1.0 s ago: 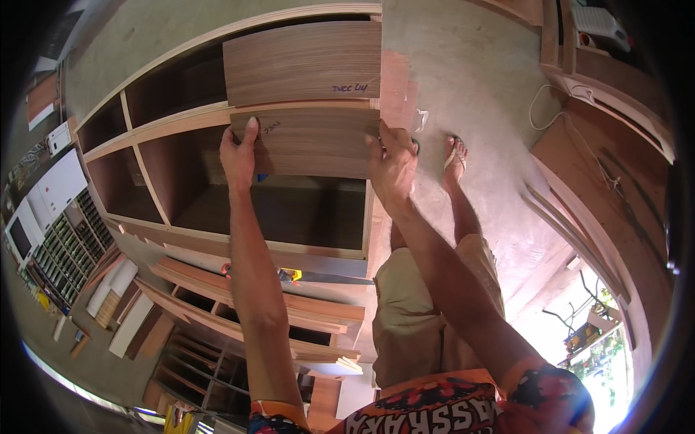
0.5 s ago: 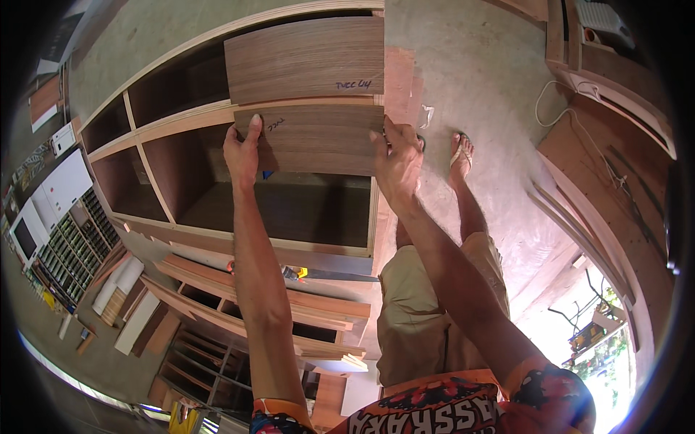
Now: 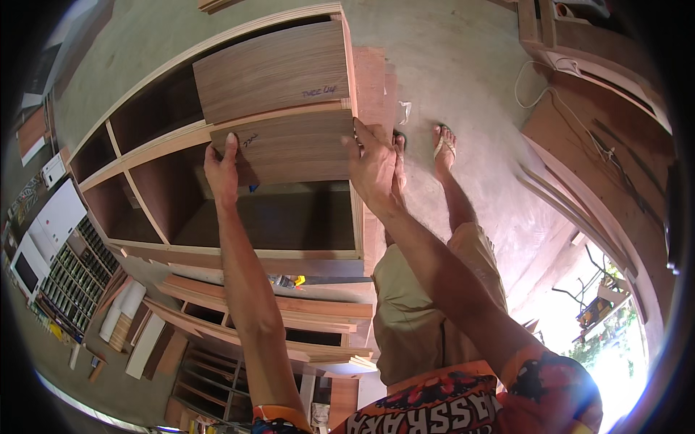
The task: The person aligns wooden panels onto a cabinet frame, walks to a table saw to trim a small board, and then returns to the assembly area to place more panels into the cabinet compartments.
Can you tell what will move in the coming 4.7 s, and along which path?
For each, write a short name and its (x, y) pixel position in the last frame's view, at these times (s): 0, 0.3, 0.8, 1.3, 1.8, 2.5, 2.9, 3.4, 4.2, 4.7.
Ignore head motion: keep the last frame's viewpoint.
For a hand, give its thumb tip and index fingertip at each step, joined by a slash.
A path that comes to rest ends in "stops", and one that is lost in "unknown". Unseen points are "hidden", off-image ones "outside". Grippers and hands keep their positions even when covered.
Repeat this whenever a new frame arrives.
wood-grain panel with handwritten label: (285, 146) (286, 147) (287, 148) (286, 148) (287, 149) (283, 147) (285, 147) (285, 146) (299, 140) (277, 132)
left hand: (232, 134)/(227, 137) (232, 134)/(227, 138) (232, 136)/(227, 139) (232, 136)/(226, 138) (233, 135)/(227, 139) (232, 136)/(226, 137) (232, 135)/(225, 137) (232, 134)/(224, 137) (235, 132)/(215, 141) (380, 209)/(366, 197)
right hand: (352, 142)/(358, 122) (364, 171)/(368, 147) (352, 176)/(361, 152) (352, 160)/(359, 140) (353, 154)/(360, 133) (350, 157)/(355, 130) (367, 149)/(359, 127) (357, 156)/(354, 130) (389, 152)/(386, 137) (481, 191)/(480, 176)

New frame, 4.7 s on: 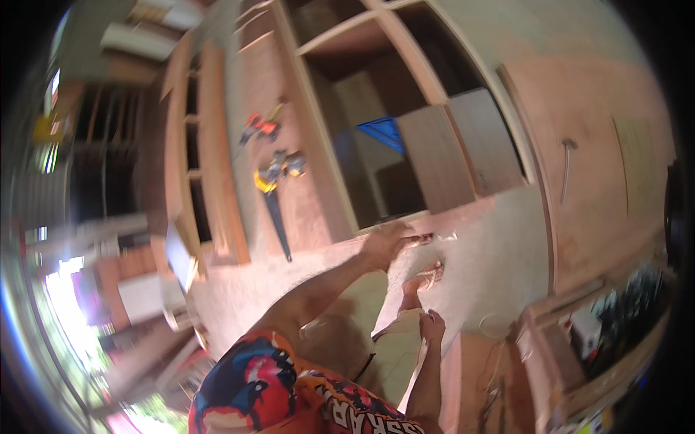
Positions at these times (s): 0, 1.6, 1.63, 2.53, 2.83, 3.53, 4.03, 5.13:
small narrow wooden board: outside outside outside outside outside (271, 257) (256, 296) outside
left hand: (405, 242)/(410, 229) (263, 284)/(268, 285) (262, 280)/(267, 281) (233, 253)/(241, 253) (242, 247)/(251, 245) (242, 290)/(245, 291) (245, 272)/(269, 256) outside
right hand: (423, 314)/(430, 309) (331, 207)/(338, 203) (334, 203)/(341, 200) (270, 7)/outside (236, 7)/(240, 8) (273, 273)/(293, 264) (281, 324)/(281, 306) outside

